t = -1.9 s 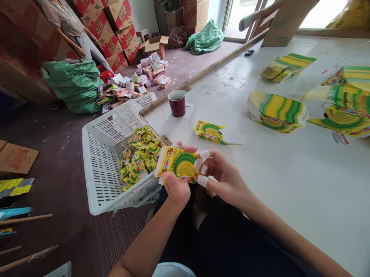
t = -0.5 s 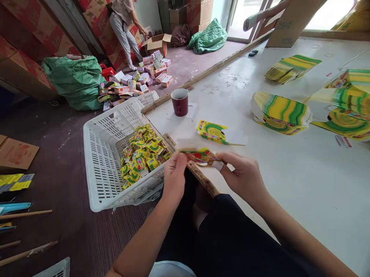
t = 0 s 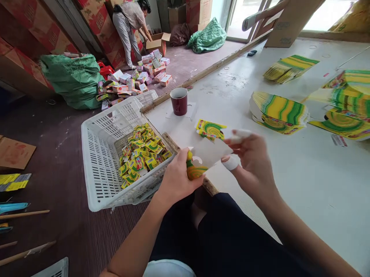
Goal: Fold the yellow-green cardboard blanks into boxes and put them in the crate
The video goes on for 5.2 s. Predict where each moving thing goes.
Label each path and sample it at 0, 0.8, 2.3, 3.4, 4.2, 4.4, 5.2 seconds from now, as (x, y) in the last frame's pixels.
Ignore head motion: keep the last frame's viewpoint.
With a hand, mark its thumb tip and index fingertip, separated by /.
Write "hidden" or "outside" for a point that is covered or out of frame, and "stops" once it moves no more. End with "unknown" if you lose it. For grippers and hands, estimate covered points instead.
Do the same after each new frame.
yellow-green cardboard box blank: (202, 159) (205, 158) (207, 159) (206, 163) (196, 161) (200, 164) (148, 143)
left hand: (205, 175)/(195, 152) (200, 167)/(199, 152) (194, 165)/(198, 153) (198, 175)/(199, 157) (196, 172)/(190, 154) (199, 178)/(193, 156) (161, 158)/(140, 143)
right hand: (217, 157)/(222, 146) (209, 162)/(210, 161) (210, 163)/(213, 169) (204, 167)/(198, 166) (207, 165)/(199, 154) (213, 172)/(207, 167) (220, 142)/(222, 128)

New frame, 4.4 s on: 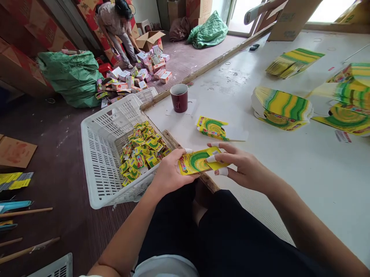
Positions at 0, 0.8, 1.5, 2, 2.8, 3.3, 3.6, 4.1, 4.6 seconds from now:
yellow-green cardboard box blank: (200, 161) (147, 141) hidden hidden hidden hidden hidden hidden hidden
yellow-green cardboard box blank: (214, 128) (214, 128) (213, 126) (184, 151) (188, 153) (194, 155) (193, 154) (206, 159) (204, 155)
left hand: (199, 175)/(193, 153) (160, 156)/(139, 140) (190, 165)/(186, 156) (180, 147)/(185, 136) (170, 150)/(188, 143) (189, 152)/(192, 153) (169, 154)/(174, 137) (203, 172)/(195, 150) (204, 166)/(198, 145)
right hand: (212, 168)/(206, 163) (220, 139)/(222, 124) (224, 136)/(219, 125) (197, 165)/(201, 143) (192, 170)/(195, 155) (198, 161)/(201, 166) (215, 155)/(204, 157) (218, 149)/(210, 138) (217, 148)/(207, 158)

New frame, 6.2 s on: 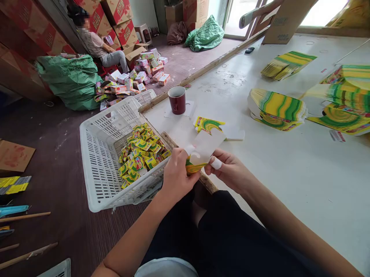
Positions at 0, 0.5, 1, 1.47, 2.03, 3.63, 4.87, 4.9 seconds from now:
yellow-green cardboard box blank: (201, 154) (205, 164) (190, 162) (191, 165) (146, 148) hidden hidden hidden
yellow-green cardboard box blank: (210, 125) (210, 125) (210, 125) (210, 125) (209, 127) (165, 155) (178, 154) (179, 157)
left hand: (195, 166)/(191, 148) (199, 176)/(198, 159) (195, 170)/(188, 153) (189, 173)/(186, 157) (163, 153)/(145, 144) (157, 150)/(169, 138) unknown
right hand: (209, 158)/(205, 160) (196, 173)/(189, 161) (200, 168)/(191, 149) (199, 173)/(197, 168) (222, 133)/(218, 124) (178, 171)/(194, 156) (204, 150)/(194, 157) (202, 151)/(193, 158)

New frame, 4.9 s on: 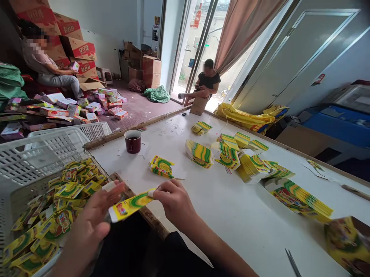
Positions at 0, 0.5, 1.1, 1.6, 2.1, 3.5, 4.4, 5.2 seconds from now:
yellow-green cardboard box blank: (132, 205) (140, 208) (145, 201) (142, 206) (148, 210) (147, 205) hidden hidden
yellow-green cardboard box blank: (162, 167) (162, 167) (162, 167) (162, 167) (162, 167) (162, 167) (164, 165) (124, 205)
right hand: (155, 194)/(147, 203) (146, 197)/(148, 182) (153, 192)/(152, 203) (151, 205)/(155, 207) (149, 211)/(149, 208) (150, 214)/(153, 192) (175, 173)/(169, 167) (140, 216)/(147, 198)

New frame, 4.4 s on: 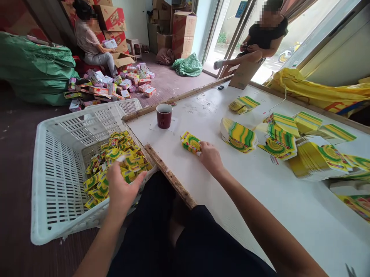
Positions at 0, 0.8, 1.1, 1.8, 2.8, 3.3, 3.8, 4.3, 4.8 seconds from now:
yellow-green cardboard box blank: (193, 143) (156, 172) (156, 172) (155, 171) (167, 180) (181, 179) (174, 180) (170, 175) (180, 183)
left hand: (142, 169)/(123, 158) (151, 170)/(160, 155) (140, 169)/(159, 159) (148, 166)/(160, 162) (175, 192)/(169, 170) (176, 190)/(178, 170) (166, 184)/(171, 171) (169, 180)/(162, 163) (176, 193)/(176, 176)
right hand: (204, 152)/(198, 145) (172, 184)/(178, 170) (168, 190)/(174, 170) (164, 204)/(165, 169) (180, 177)/(181, 156) (176, 173)/(174, 173) (178, 173)/(182, 183) (175, 181)/(175, 187) (176, 183)/(170, 177)

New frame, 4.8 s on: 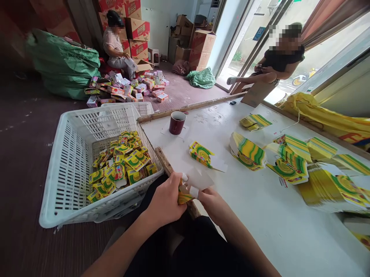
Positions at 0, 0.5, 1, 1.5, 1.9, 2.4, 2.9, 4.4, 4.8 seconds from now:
yellow-green cardboard box blank: (190, 189) (187, 178) (182, 184) (175, 176) hidden hidden hidden hidden hidden
yellow-green cardboard box blank: (202, 155) (202, 155) (202, 155) (202, 155) (202, 152) (155, 173) (176, 172) (181, 173) (183, 192)
left hand: (182, 199)/(184, 181) (182, 189)/(178, 170) (181, 197)/(179, 175) (175, 184)/(166, 166) (163, 174)/(154, 160) (135, 158)/(159, 158) (172, 168)/(173, 165) unknown
right hand: (186, 188)/(179, 181) (195, 182)/(190, 164) (188, 195)/(182, 187) (189, 178)/(194, 158) (212, 165)/(208, 156) (166, 204)/(170, 177) (181, 186)/(186, 182) (203, 177)/(185, 179) (182, 187)/(174, 182)

